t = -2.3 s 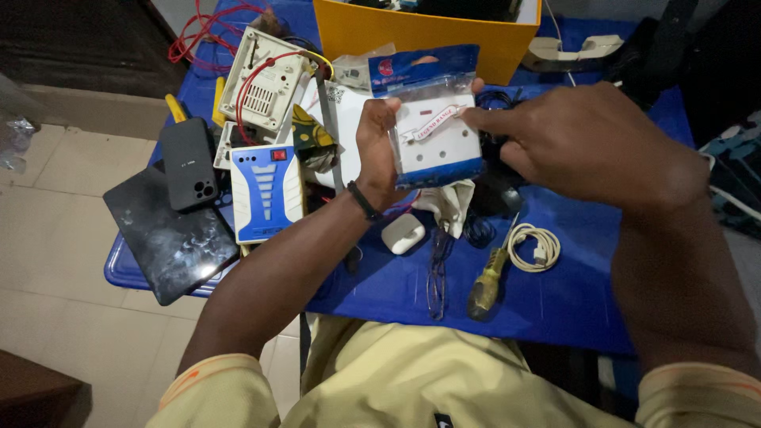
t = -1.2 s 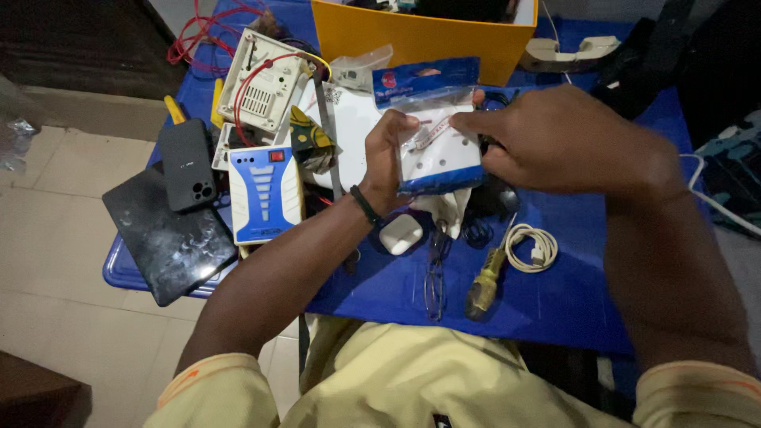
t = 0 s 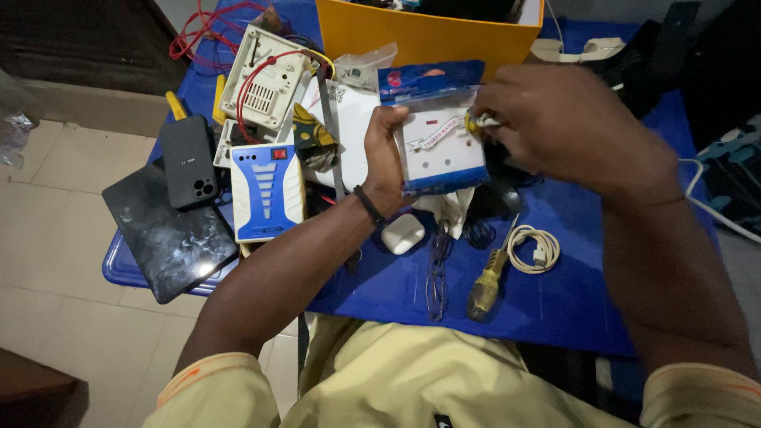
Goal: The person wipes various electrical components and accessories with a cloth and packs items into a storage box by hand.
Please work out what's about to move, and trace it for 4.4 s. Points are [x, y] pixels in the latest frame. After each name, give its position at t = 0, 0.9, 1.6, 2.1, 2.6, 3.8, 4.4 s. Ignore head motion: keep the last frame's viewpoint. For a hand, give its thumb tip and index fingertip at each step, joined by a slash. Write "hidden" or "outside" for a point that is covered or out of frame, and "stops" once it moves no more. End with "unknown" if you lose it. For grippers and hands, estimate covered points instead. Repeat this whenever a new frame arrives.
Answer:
white wall socket in blue and clear plastic packet: [435, 131] [428, 123] [424, 122] [423, 118] [421, 120] [419, 115] [435, 119]
yellow and dark green patterned cloth: [482, 121] [452, 170] [451, 184] [433, 196] [466, 175] [484, 150] [487, 110]
left hand: [402, 108]/[439, 79] [398, 104]/[440, 75] [399, 100]/[430, 80] [394, 101]/[456, 81] [390, 99]/[448, 74] [388, 95]/[447, 70] [418, 119]/[436, 112]
right hand: [497, 132]/[479, 103] [470, 181]/[447, 162] [474, 189]/[444, 177] [453, 204]/[422, 188] [494, 172]/[481, 160] [506, 139]/[497, 134] [502, 105]/[489, 76]

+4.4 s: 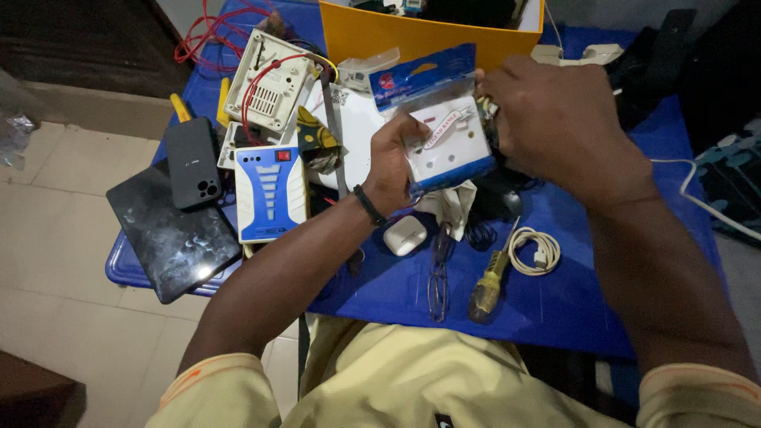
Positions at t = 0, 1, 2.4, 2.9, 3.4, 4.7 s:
white wall socket in blue and clear plastic packet: [436, 122] [433, 125] [439, 123] [440, 124] [446, 117] [459, 98]
yellow and dark green patterned cloth: [489, 114] [483, 137] [481, 83] [501, 29] [500, 73] [530, 49]
left hand: [420, 123]/[437, 116] [417, 124]/[442, 117] [426, 136]/[445, 131] [420, 108]/[452, 105] [420, 92]/[437, 93] [440, 99]/[440, 88]
right hand: [503, 109]/[490, 80] [473, 125]/[471, 103] [482, 82]/[479, 59] [509, 47]/[510, 2] [490, 76]/[472, 47] [502, 51]/[508, 39]

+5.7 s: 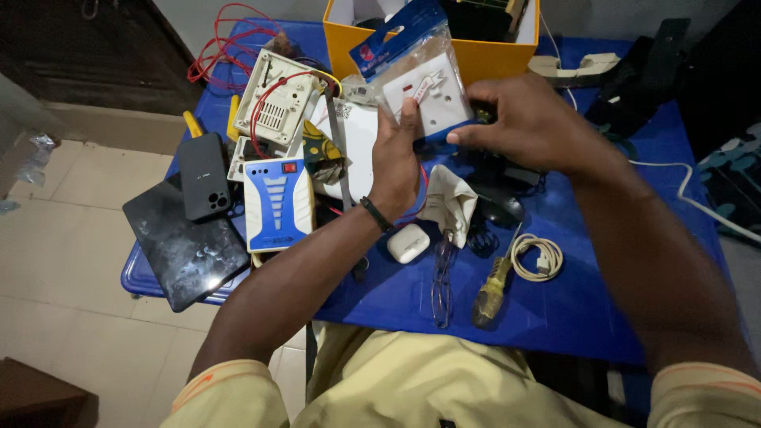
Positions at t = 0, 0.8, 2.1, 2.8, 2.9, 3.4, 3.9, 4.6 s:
white wall socket in blue and clear plastic packet: [416, 78] [415, 73] [403, 69] [414, 67] [418, 66] [397, 71] [382, 68] [391, 67]
yellow and dark green patterned cloth: [482, 115] [472, 148] [459, 147] [482, 150] [487, 151] [491, 86] [450, 116] [438, 128]
left hand: [406, 100]/[411, 79] [440, 114]/[408, 89] [420, 110]/[390, 88] [435, 112]/[400, 84] [440, 111]/[406, 82] [395, 104]/[369, 87] [408, 113]/[357, 88] [411, 113]/[367, 90]
right hand: [450, 142]/[460, 116] [455, 132]/[467, 122] [435, 131]/[433, 116] [450, 134]/[468, 141] [460, 139]/[481, 143] [476, 81]/[471, 56] [446, 131]/[436, 72] [425, 136]/[418, 105]

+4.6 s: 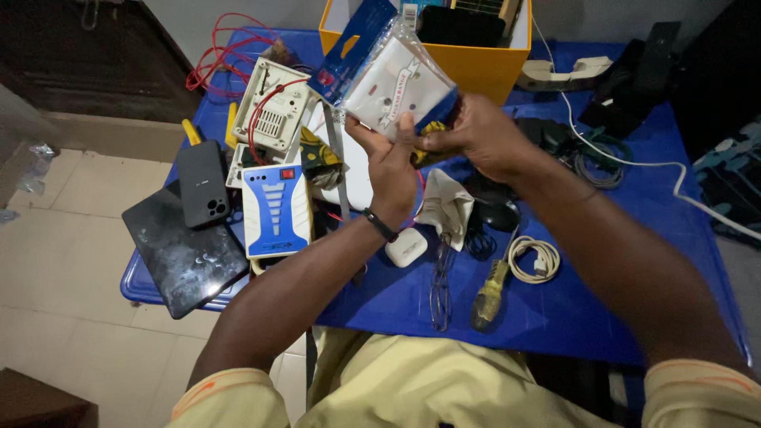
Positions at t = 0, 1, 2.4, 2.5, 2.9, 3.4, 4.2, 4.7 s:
white wall socket in blue and clear plastic packet: [385, 74] [385, 70] [432, 91] [427, 91] [421, 84] [419, 84] [412, 77] [419, 74]
yellow and dark green patterned cloth: [433, 133] [469, 78] [463, 86] [461, 90] [453, 104] [442, 119] [434, 145] [434, 133]
left hand: [406, 118]/[362, 96] [411, 111]/[365, 89] [446, 149]/[429, 100] [446, 146]/[431, 104] [444, 135]/[424, 96] [436, 135]/[422, 101] [411, 113]/[420, 103] [405, 120]/[430, 112]
right hand: [420, 141]/[412, 111] [461, 88]/[467, 51] [454, 78]/[469, 64] [447, 84]/[462, 70] [435, 102]/[448, 91] [437, 119]/[442, 99] [428, 148]/[428, 130] [426, 137]/[429, 116]

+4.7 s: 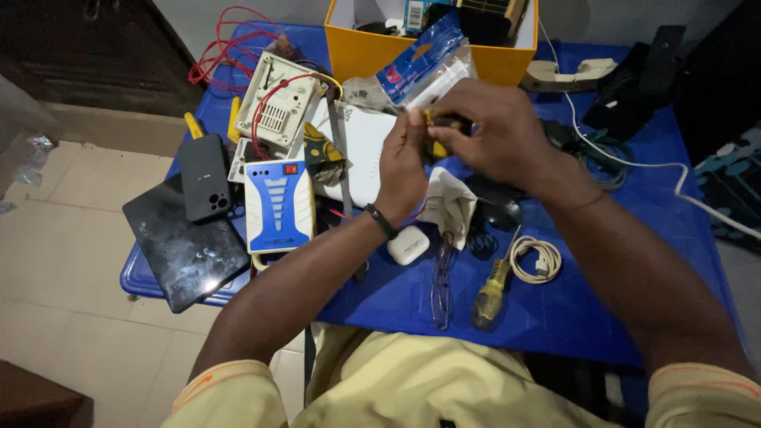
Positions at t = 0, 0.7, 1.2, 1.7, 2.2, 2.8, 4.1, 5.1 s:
white wall socket in blue and clear plastic packet: [428, 71] [440, 77] [436, 76] [434, 73] [433, 69] [428, 73] [424, 83] [439, 47]
yellow and dark green patterned cloth: [442, 131] [447, 110] [443, 128] [449, 115] [444, 131] [443, 141] [478, 210] [478, 210]
left hand: [413, 117]/[438, 110] [425, 114]/[448, 122] [413, 110]/[441, 106] [418, 107]/[437, 121] [413, 108]/[434, 113] [410, 110]/[425, 117] [413, 103]/[414, 83] [427, 71]/[418, 50]
right hand: [434, 135]/[438, 114] [440, 114]/[447, 95] [449, 133]/[442, 113] [450, 120]/[448, 97] [444, 137]/[440, 117] [444, 145]/[442, 129] [459, 162]/[463, 148] [453, 67]/[461, 25]

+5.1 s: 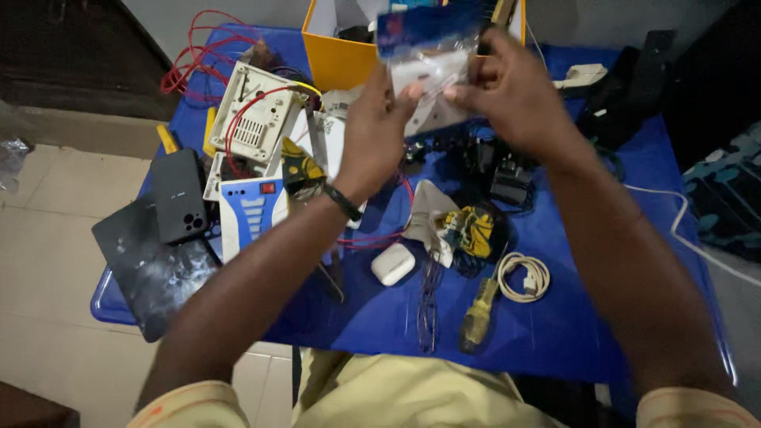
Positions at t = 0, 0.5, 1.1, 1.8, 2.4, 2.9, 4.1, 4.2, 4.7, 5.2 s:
white wall socket in blue and clear plastic packet: [429, 69] outside outside outside outside outside hidden hidden hidden hidden
yellow and dark green patterned cloth: [470, 231] [470, 231] [470, 231] [470, 231] [470, 231] [470, 231] [470, 231] [464, 221] [475, 233] [437, 174]
small black plug adapter: [413, 155] [413, 155] [413, 155] [413, 155] [413, 155] [413, 155] [417, 136] [414, 145] hidden hidden
left hand: [418, 93]/[408, 71] outside outside outside outside outside [416, 148]/[420, 116] [414, 159]/[415, 130] [433, 197]/[431, 185] [426, 193]/[436, 145]
right hand: [445, 91]/[453, 45] outside outside outside outside outside [447, 192]/[462, 172] [450, 220]/[457, 190] [488, 213]/[488, 215] [453, 169]/[453, 151]

